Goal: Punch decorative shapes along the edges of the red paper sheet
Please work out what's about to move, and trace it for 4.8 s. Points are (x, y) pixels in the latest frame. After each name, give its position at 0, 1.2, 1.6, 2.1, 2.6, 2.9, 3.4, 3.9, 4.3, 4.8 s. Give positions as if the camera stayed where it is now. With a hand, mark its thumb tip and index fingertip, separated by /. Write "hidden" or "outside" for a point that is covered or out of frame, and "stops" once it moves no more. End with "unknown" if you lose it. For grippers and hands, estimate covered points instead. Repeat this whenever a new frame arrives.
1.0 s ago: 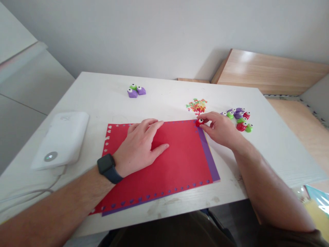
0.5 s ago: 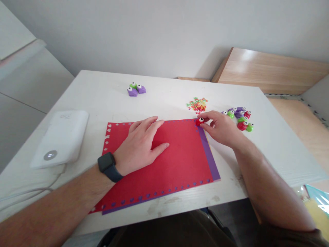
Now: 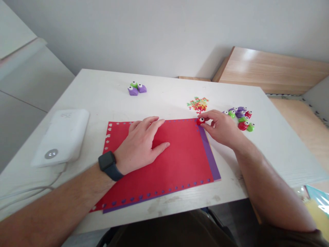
left hand: (166, 141)/(165, 122) (166, 142)/(166, 123) (166, 142)/(166, 122) (167, 141)/(166, 122) (167, 142)/(165, 122) (167, 141)/(164, 122) (166, 140)/(164, 121) (165, 138)/(164, 120) (167, 137)/(167, 121) (164, 135)/(164, 122)
right hand: (205, 124)/(198, 118) (204, 123)/(197, 118) (204, 123)/(196, 119) (203, 124)/(196, 119) (203, 124)/(198, 119) (203, 125)/(199, 119) (201, 126)/(199, 120) (200, 125)/(199, 119) (199, 128)/(198, 121) (205, 127)/(204, 122)

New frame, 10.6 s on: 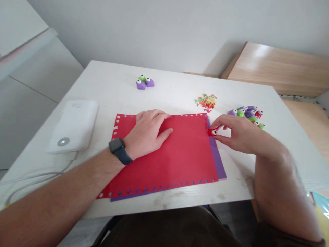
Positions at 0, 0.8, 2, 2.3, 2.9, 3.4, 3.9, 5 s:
right hand: (216, 135)/(213, 132) (216, 136)/(213, 132) (216, 137)/(214, 132) (215, 136)/(213, 132) (212, 135)/(207, 131) stops

